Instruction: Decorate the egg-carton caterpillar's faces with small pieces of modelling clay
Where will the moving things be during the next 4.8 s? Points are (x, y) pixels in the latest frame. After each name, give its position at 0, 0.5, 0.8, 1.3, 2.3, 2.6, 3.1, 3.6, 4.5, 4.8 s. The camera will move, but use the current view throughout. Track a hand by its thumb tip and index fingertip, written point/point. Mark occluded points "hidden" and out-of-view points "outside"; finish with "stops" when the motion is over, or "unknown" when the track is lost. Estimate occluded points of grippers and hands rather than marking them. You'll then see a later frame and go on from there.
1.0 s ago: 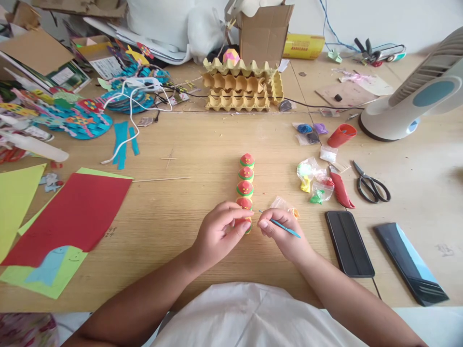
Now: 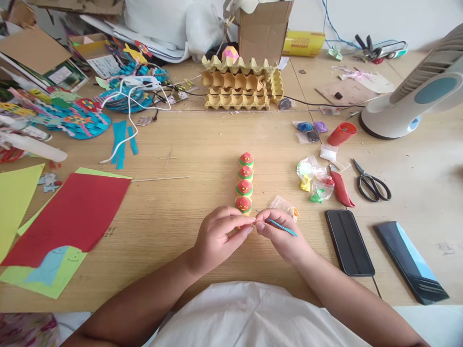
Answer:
blue sculpting tool: (279, 226) (279, 228) (282, 228) (278, 235) (278, 232) (280, 230) stops
right hand: (256, 223)/(256, 225) (254, 225)/(256, 228) (259, 218)/(258, 232) (255, 226)/(252, 239) (254, 226)/(255, 234) stops

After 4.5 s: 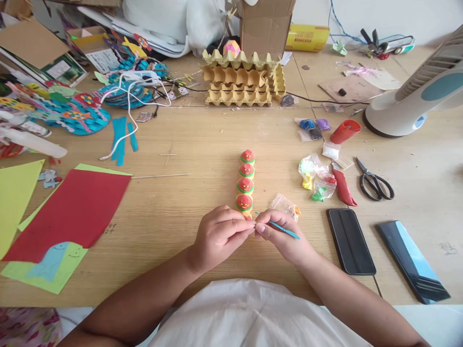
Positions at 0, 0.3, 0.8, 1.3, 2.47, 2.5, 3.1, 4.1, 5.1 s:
blue sculpting tool: (281, 227) (281, 227) (279, 226) (280, 226) (317, 207) (314, 210) (296, 215) (299, 217) (284, 226)
small piece of yellow-orange clay: (255, 227) (255, 225) (254, 224) (255, 225) (249, 221) (249, 221) (240, 204) (243, 208) (252, 221)
left hand: (250, 224)/(257, 227) (253, 224)/(257, 222) (250, 222)/(255, 225) (251, 224)/(255, 228) (247, 220)/(249, 221) (246, 220)/(250, 221) (238, 204)/(243, 208) (241, 208)/(244, 212) (245, 222)/(256, 220)
right hand: (257, 225)/(260, 232) (256, 224)/(259, 231) (255, 225)/(255, 225) (256, 225)/(258, 228) (294, 196)/(293, 199) (292, 197)/(291, 200) (287, 205)/(287, 212) (273, 207)/(268, 211) (260, 219)/(260, 228)

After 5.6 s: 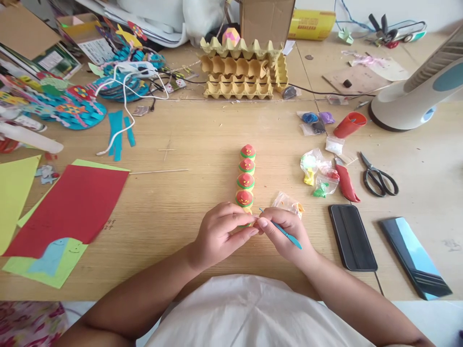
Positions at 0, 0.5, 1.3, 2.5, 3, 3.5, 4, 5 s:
blue sculpting tool: (284, 231) (283, 228) (280, 231) (284, 213) (285, 210) (285, 217) (297, 215) (292, 209)
small piece of yellow-orange clay: (257, 223) (255, 221) (252, 220) (242, 208) (241, 204) (246, 210) (237, 200) (237, 194)
left hand: (256, 226)/(259, 222) (250, 220)/(256, 220) (248, 219)/(254, 220) (239, 208)/(242, 212) (242, 201)/(238, 215) (246, 209)/(247, 212) (236, 196)/(236, 209) (236, 195)/(236, 195)
right hand: (258, 219)/(256, 234) (255, 224)/(254, 226) (257, 223)/(255, 228) (265, 216)/(268, 217) (272, 203)/(277, 218) (265, 216)/(263, 217) (273, 201)/(273, 217) (272, 201)/(273, 210)

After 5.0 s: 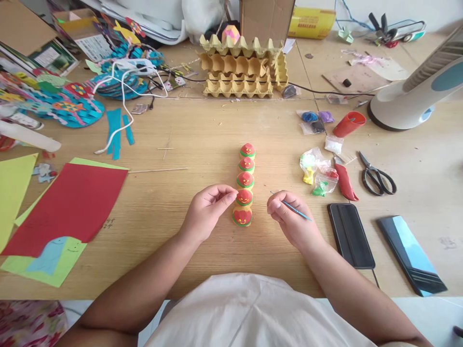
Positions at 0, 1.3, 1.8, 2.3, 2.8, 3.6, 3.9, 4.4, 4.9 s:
blue sculpting tool: (292, 207) (289, 195) (273, 189) (273, 191) (271, 190) stops
small piece of yellow-orange clay: (237, 193) (235, 188) (234, 185) (236, 186) (241, 183) (245, 184) stops
left hand: (236, 193)/(236, 194) (234, 190)/(234, 187) (232, 186)/(232, 183) (235, 186)/(232, 185) (239, 184)/(240, 183) (244, 184)/(239, 183) (244, 184)/(236, 181) stops
right hand: (272, 200)/(273, 209) (272, 180)/(268, 190) (256, 180)/(259, 184) (257, 179)/(257, 186) (257, 180)/(255, 184) stops

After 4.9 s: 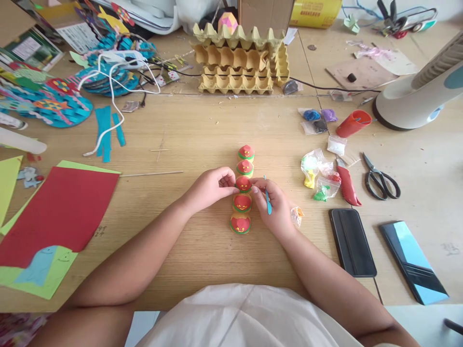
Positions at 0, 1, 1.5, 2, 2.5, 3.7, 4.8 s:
egg-carton caterpillar with red faces: (243, 185) (242, 187) (240, 192) (240, 195) (243, 200) stops
blue sculpting tool: (267, 197) (269, 197) (271, 203) (273, 204) (270, 210) (268, 213) (291, 206)
left hand: (240, 190)/(233, 186) (237, 183)/(229, 182) (232, 182)/(226, 187) (232, 187)/(232, 195) (234, 191)/(234, 194) stops
right hand: (252, 187)/(251, 191) (254, 187)/(251, 188) (254, 191)/(252, 192) (252, 193)/(254, 199) (250, 199)/(254, 206) (245, 207)/(254, 209) (271, 197)/(267, 196)

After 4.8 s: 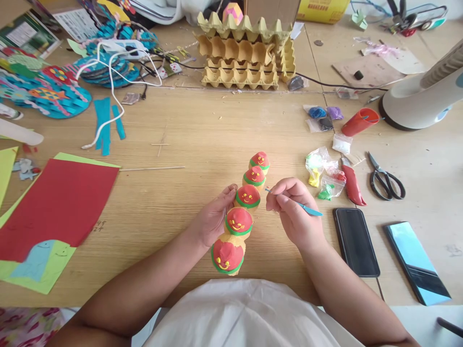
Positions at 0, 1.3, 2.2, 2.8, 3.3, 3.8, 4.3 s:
blue sculpting tool: (298, 204) (279, 198) stops
right hand: (277, 194)/(274, 194) (263, 194)/(263, 200) stops

